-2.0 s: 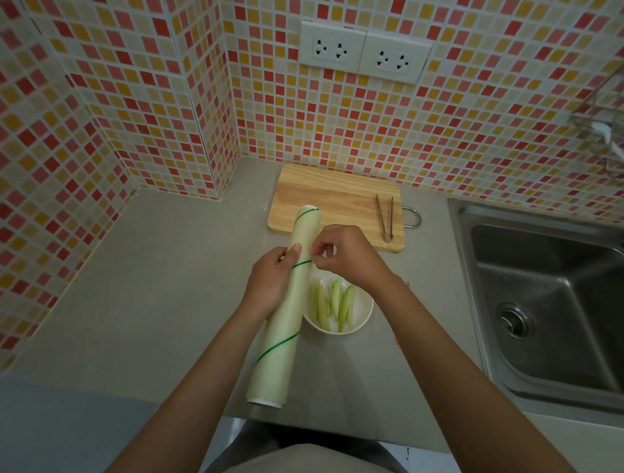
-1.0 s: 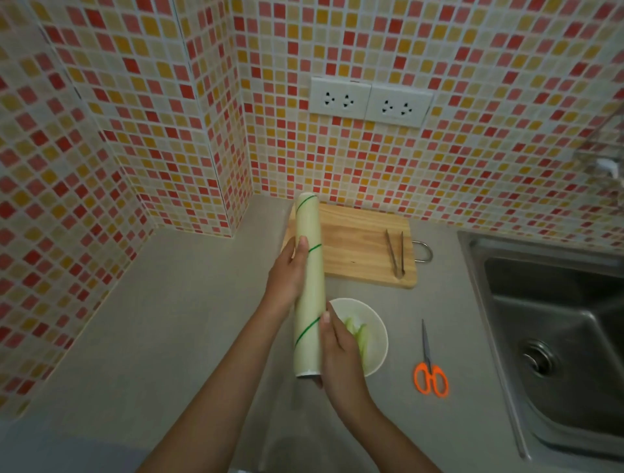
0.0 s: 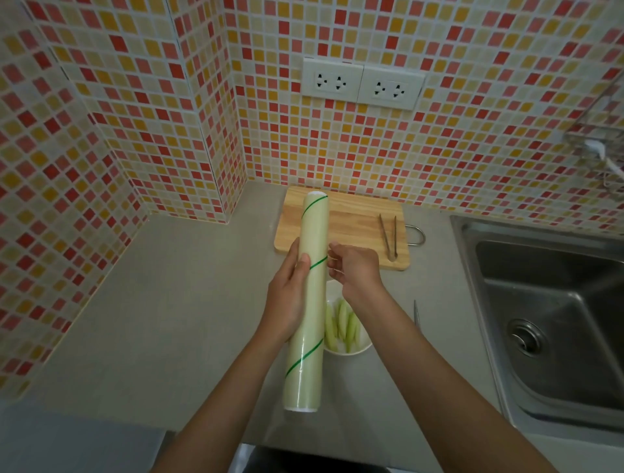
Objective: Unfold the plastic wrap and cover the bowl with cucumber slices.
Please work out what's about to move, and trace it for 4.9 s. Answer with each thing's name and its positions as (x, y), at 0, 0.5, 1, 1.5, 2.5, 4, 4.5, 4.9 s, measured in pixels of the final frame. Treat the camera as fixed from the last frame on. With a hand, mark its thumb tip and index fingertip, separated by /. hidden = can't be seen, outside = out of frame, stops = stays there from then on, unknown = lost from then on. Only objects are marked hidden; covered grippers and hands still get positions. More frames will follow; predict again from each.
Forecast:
plastic wrap roll with green stripe: (309, 300) (308, 308) (303, 307) (302, 307) (296, 310) (294, 302) (297, 299) (296, 298)
left hand: (306, 253)/(303, 234) (304, 259)/(312, 247) (300, 258)/(318, 262) (300, 253)/(319, 264) (295, 258)/(317, 277) (299, 253)/(316, 274) (298, 249)/(315, 273) (295, 247)/(311, 271)
right hand: (329, 246)/(327, 249) (345, 265)/(327, 262) (323, 269)/(326, 269) (323, 265)/(330, 261) (319, 284)/(320, 278) (313, 303)/(314, 287) (316, 311)/(315, 296) (314, 316)/(315, 293)

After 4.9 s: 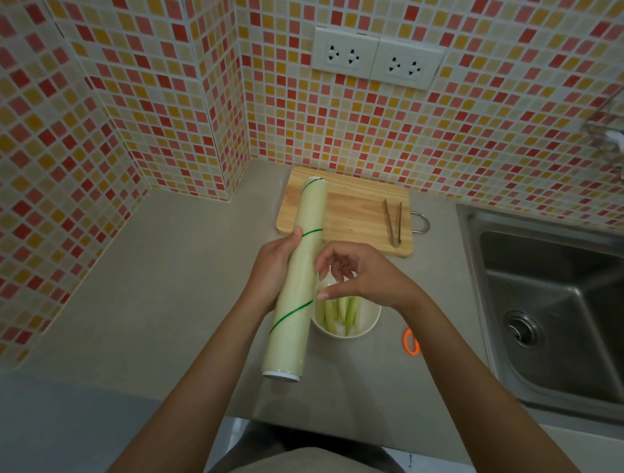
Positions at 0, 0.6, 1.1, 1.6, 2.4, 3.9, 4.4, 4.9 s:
plastic wrap roll with green stripe: (298, 279) (303, 275) (303, 272) (302, 266) (301, 265) (311, 263) (311, 276) (307, 279)
left hand: (300, 228)/(315, 252) (308, 225)/(318, 253) (306, 221)/(314, 250) (300, 215)/(310, 245) (311, 221)/(309, 242) (317, 221)/(319, 242) (334, 243)/(329, 247) (329, 247)/(320, 253)
right hand: (317, 298)/(318, 275) (316, 298)/(317, 286) (320, 304)/(324, 294) (320, 305)/(323, 297) (309, 318)/(315, 310) (351, 232)/(332, 261) (353, 250)/(340, 264) (366, 253)/(352, 266)

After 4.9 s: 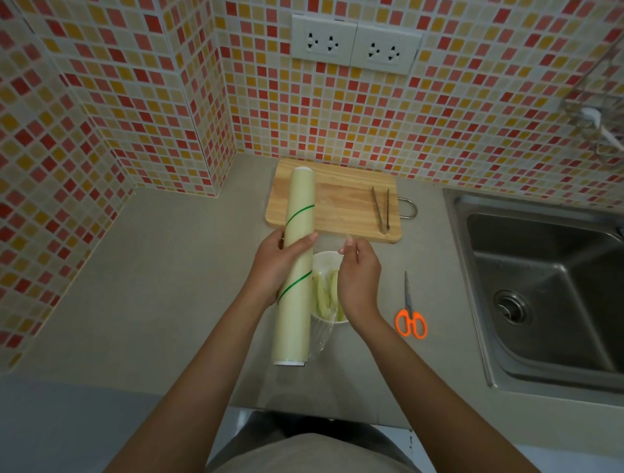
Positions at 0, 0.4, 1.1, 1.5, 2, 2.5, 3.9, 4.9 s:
plastic wrap roll with green stripe: (296, 266) (304, 268) (299, 270) (296, 270) (284, 273) (290, 267) (275, 290) (271, 291)
clear plastic film sheet: (329, 278) (335, 281) (343, 285) (347, 286) (345, 288) (350, 285) (337, 295) (331, 298)
left hand: (315, 233)/(308, 240) (318, 231)/(318, 238) (309, 242)/(314, 249) (305, 243)/(308, 250) (292, 246)/(299, 255) (298, 239)/(298, 246) (296, 267)/(285, 269) (283, 268)/(283, 270)
right hand: (353, 238)/(340, 251) (350, 233)/(332, 247) (377, 245)/(363, 244) (386, 245)/(374, 247) (394, 249)/(381, 249) (411, 242)/(399, 240) (389, 273)/(381, 271) (383, 279)/(383, 278)

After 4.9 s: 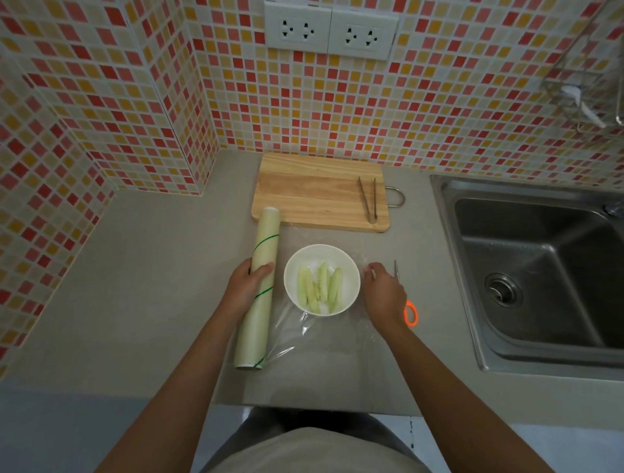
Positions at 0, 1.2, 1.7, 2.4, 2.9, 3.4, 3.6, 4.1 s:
left hand: (271, 263)/(271, 266) (273, 263)/(272, 264) (274, 260)/(267, 264) (263, 257)/(264, 265) (260, 255)/(258, 257) stops
right hand: (372, 269)/(373, 268) (351, 255)/(346, 246) (354, 263)/(342, 255) (355, 262)/(341, 256) (356, 263)/(342, 270) (356, 264)/(345, 272) (355, 265)/(344, 273) (389, 297)/(405, 297)

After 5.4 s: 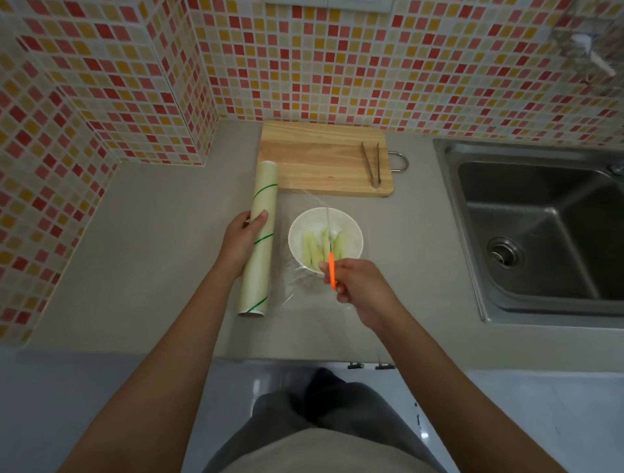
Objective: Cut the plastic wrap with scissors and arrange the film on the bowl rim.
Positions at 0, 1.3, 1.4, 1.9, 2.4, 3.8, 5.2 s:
orange-handled scissors: (331, 256) (281, 326) (279, 314) (276, 298) (274, 296) (273, 271) (277, 223)
right hand: (324, 272)/(322, 273) (267, 313)/(271, 356) (265, 301)/(269, 343) (267, 285)/(265, 325) (264, 284)/(266, 324) (264, 258)/(271, 298) (266, 208)/(273, 246)

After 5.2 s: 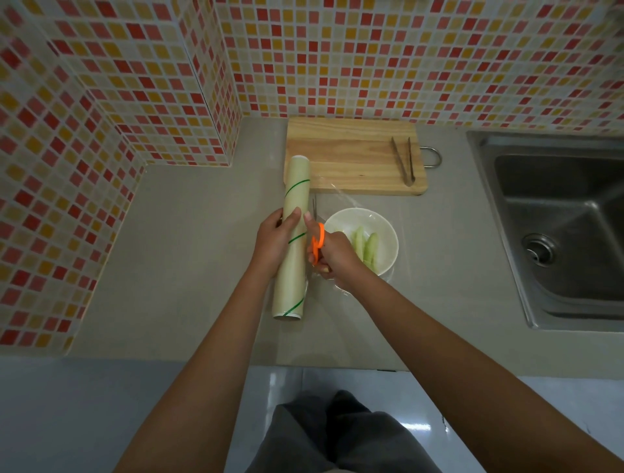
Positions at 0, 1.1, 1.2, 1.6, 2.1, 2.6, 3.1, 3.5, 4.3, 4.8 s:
plastic wrap roll with green stripe: (293, 237) (294, 234) (294, 235) (292, 235) (282, 242) (271, 264) (268, 268) (264, 269) stops
orange-handled scissors: (318, 229) (317, 191) (317, 188) (316, 175) (343, 157) (425, 235) (426, 256) (424, 260) (427, 261) (429, 262)
left hand: (298, 210)/(303, 218) (297, 207)/(305, 211) (298, 208)/(306, 211) (296, 207)/(303, 209) (284, 214)/(289, 218) (277, 238)/(274, 247) (279, 246)/(256, 240) (276, 247)/(250, 238) (289, 222)/(279, 215) (313, 228)/(313, 243)
right hand: (305, 212)/(312, 253) (304, 177)/(312, 211) (302, 173)/(312, 207) (303, 160)/(314, 197) (324, 153)/(333, 179) (421, 236)/(422, 262) (426, 261)/(436, 268) (426, 267)/(431, 272) (413, 224)/(406, 225) (391, 218)/(377, 222)

